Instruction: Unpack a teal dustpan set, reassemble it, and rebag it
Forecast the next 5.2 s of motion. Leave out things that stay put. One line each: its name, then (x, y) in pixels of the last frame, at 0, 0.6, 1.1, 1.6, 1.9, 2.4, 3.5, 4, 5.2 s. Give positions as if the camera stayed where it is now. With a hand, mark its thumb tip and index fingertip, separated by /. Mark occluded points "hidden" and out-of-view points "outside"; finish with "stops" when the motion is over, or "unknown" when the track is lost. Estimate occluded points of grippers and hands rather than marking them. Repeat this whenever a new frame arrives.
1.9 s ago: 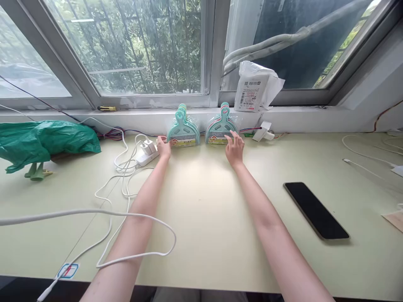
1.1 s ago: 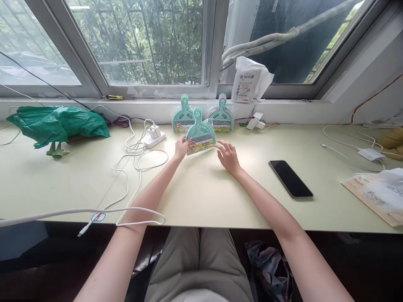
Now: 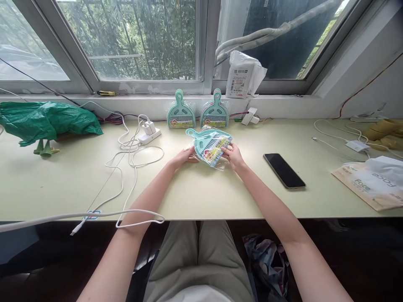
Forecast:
teal dustpan: (211, 145) (207, 151) (210, 150) (215, 143) (210, 145) (210, 154) (206, 155) (204, 159) (205, 161)
small teal hand brush: (209, 144) (205, 150) (208, 148) (213, 141) (208, 143) (207, 154) (237, 147) (234, 159) (236, 161)
colorful paper label strip: (217, 151) (215, 153) (217, 152) (221, 148) (217, 149) (244, 142) (255, 142) stops
clear plastic bag: (208, 148) (193, 145) (175, 149) (150, 146) (156, 153) stops
left hand: (196, 145)/(200, 149) (181, 133)/(182, 132) (165, 135)/(163, 131) (175, 132)/(173, 127) (200, 148)/(199, 141) (197, 145)/(200, 147) (193, 145)/(196, 150) (191, 148)/(193, 152) (192, 151)/(188, 155)
right hand: (221, 147)/(226, 143) (219, 150)/(220, 143) (222, 149)/(222, 141) (226, 145)/(229, 140) (221, 149)/(221, 145) (250, 146)/(247, 142) (237, 136)/(233, 141) (235, 149)/(236, 151) (232, 153)/(235, 154)

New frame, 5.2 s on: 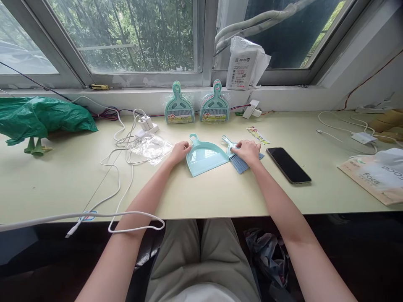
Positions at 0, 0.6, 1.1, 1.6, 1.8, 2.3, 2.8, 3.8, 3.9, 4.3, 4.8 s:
teal dustpan: (205, 158) (224, 155) (224, 157) (224, 158) (224, 157) (224, 157) (224, 158) (218, 157) (216, 155) (205, 144) (200, 141)
small teal hand brush: (237, 157) (224, 154) (224, 156) (223, 157) (224, 156) (223, 156) (224, 157) (217, 155) (215, 155) (203, 143) (198, 141)
colorful paper label strip: (258, 136) (258, 136) (258, 136) (258, 136) (258, 136) (258, 136) (258, 136) (258, 136) (258, 136) (255, 135) (234, 145)
left hand: (191, 147)/(188, 152) (211, 156)/(209, 161) (201, 155)/(207, 152) (200, 155)/(207, 154) (199, 155)/(207, 154) (198, 155)/(206, 154) (200, 155)/(205, 156) (215, 156)/(215, 149) (210, 156)/(209, 149) (196, 145)/(196, 137) (190, 139)/(190, 134)
right hand: (234, 149)/(237, 149) (218, 151)/(219, 151) (215, 153)/(215, 154) (214, 154)/(214, 154) (215, 154)/(214, 153) (215, 154)/(215, 154) (215, 156)/(215, 154) (216, 145)/(219, 147) (224, 141)/(224, 145) (253, 144)/(257, 143) (242, 149)/(242, 139)

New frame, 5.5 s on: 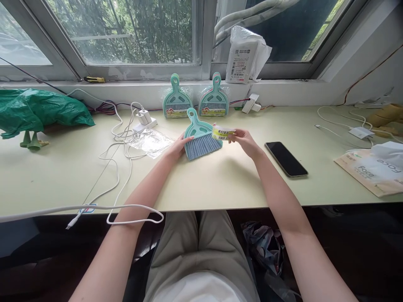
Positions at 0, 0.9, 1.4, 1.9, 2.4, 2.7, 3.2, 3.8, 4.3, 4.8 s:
teal dustpan: (201, 138) (203, 139) (205, 139) (207, 135) (207, 134) (207, 134) (207, 134) (212, 133) (211, 136) (210, 141)
small teal hand brush: (200, 138) (202, 137) (203, 136) (205, 133) (205, 132) (205, 132) (205, 132) (210, 131) (209, 135) (208, 139)
colorful paper label strip: (224, 134) (207, 148) (208, 148) (212, 142) (212, 141) (212, 140) (213, 140) (215, 140) (216, 140) (214, 143)
clear plastic bag: (152, 143) (152, 143) (152, 143) (152, 143) (152, 143) (152, 143) (152, 143) (158, 139) (173, 131) (177, 127)
left hand: (195, 137)/(195, 131) (200, 146)/(198, 135) (201, 144)/(198, 135) (203, 140)/(199, 132) (201, 140)/(197, 131) (202, 141)/(198, 130) (202, 142)/(198, 130) (180, 144)/(186, 141) (183, 144)/(190, 139) (179, 143)/(182, 129)
right hand: (228, 135)/(226, 134) (218, 144)/(218, 141) (221, 140)/(227, 131) (212, 142)/(213, 140) (214, 139)/(213, 138) (213, 140)/(214, 138) (213, 141)/(214, 139) (217, 140)/(219, 137) (218, 141)/(219, 138) (216, 144)/(216, 141)

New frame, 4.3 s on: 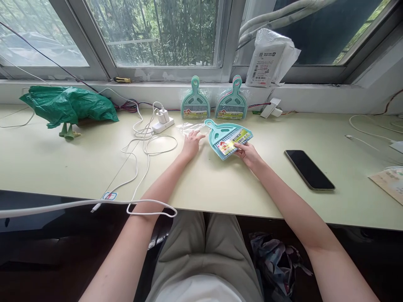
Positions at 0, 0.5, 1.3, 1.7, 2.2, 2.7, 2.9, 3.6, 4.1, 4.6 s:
teal dustpan: (227, 138) (226, 143) (226, 142) (227, 138) (226, 136) (226, 133) (231, 129) (230, 128) (229, 128) (232, 126)
small teal hand brush: (225, 137) (224, 141) (224, 140) (225, 135) (224, 134) (225, 129) (229, 126) (228, 126) (227, 125) (230, 122)
clear plastic bag: (190, 130) (195, 127) (199, 122) (207, 119) (213, 112) (219, 105) (224, 106) (222, 111) (222, 109) (224, 108)
left hand: (198, 144)/(206, 139) (194, 143)/(199, 130) (199, 144)/(209, 130) (204, 135)/(208, 122) (219, 139)/(224, 132) (211, 129)/(214, 127) (219, 136)/(222, 136) unknown

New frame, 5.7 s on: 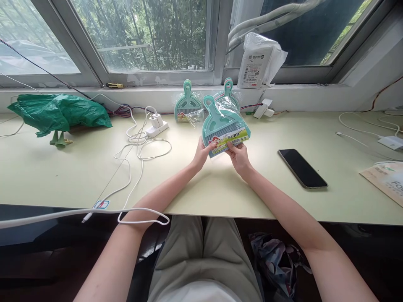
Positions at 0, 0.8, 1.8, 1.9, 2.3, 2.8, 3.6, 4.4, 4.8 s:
teal dustpan: (224, 129) (226, 129) (225, 126) (226, 127) (226, 126) (225, 127) (207, 128) (216, 134) (219, 137)
small teal hand brush: (222, 126) (224, 127) (223, 124) (224, 124) (224, 124) (224, 125) (206, 126) (215, 131) (218, 135)
colorful paper label strip: (229, 139) (228, 144) (228, 138) (229, 138) (229, 138) (227, 138) (209, 136) (219, 142) (219, 146)
clear plastic bag: (215, 113) (226, 124) (226, 127) (227, 128) (227, 129) (225, 130) (206, 131) (214, 136) (218, 139)
left hand: (217, 142)/(212, 135) (219, 147)/(217, 133) (215, 141)/(212, 132) (215, 141)/(212, 131) (215, 144)/(212, 131) (214, 146)/(212, 131) (194, 140)/(198, 137) (206, 148)/(208, 139) (208, 149)/(209, 139)
right hand: (229, 141)/(230, 137) (243, 133)/(234, 134) (229, 141)/(231, 137) (229, 141)/(231, 137) (229, 141)/(231, 137) (229, 141)/(230, 137) (228, 145)/(228, 130) (230, 141)/(232, 141) (232, 141)/(231, 139)

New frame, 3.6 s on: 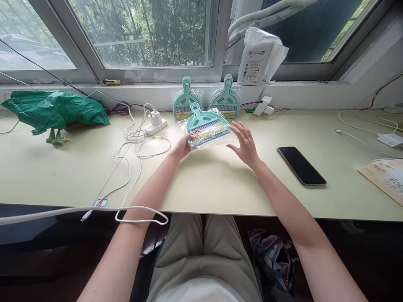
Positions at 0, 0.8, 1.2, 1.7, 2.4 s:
teal dustpan: (207, 126) (215, 131) (218, 135) (226, 128) (220, 129)
small teal hand brush: (205, 123) (215, 129) (218, 133) (226, 125) (220, 126)
colorful paper label strip: (208, 133) (218, 140) (219, 144) (224, 137) (218, 141)
clear plastic bag: (205, 128) (214, 134) (218, 137) (226, 129) (220, 129)
left hand: (194, 138)/(198, 135) (205, 146)/(207, 137) (207, 147)/(208, 137) (213, 142)/(215, 139) (203, 140)/(202, 136)
right hand: (228, 143)/(228, 128) (230, 139)/(232, 139) (232, 139)/(230, 137) (238, 137)/(239, 136) (231, 138)/(235, 135)

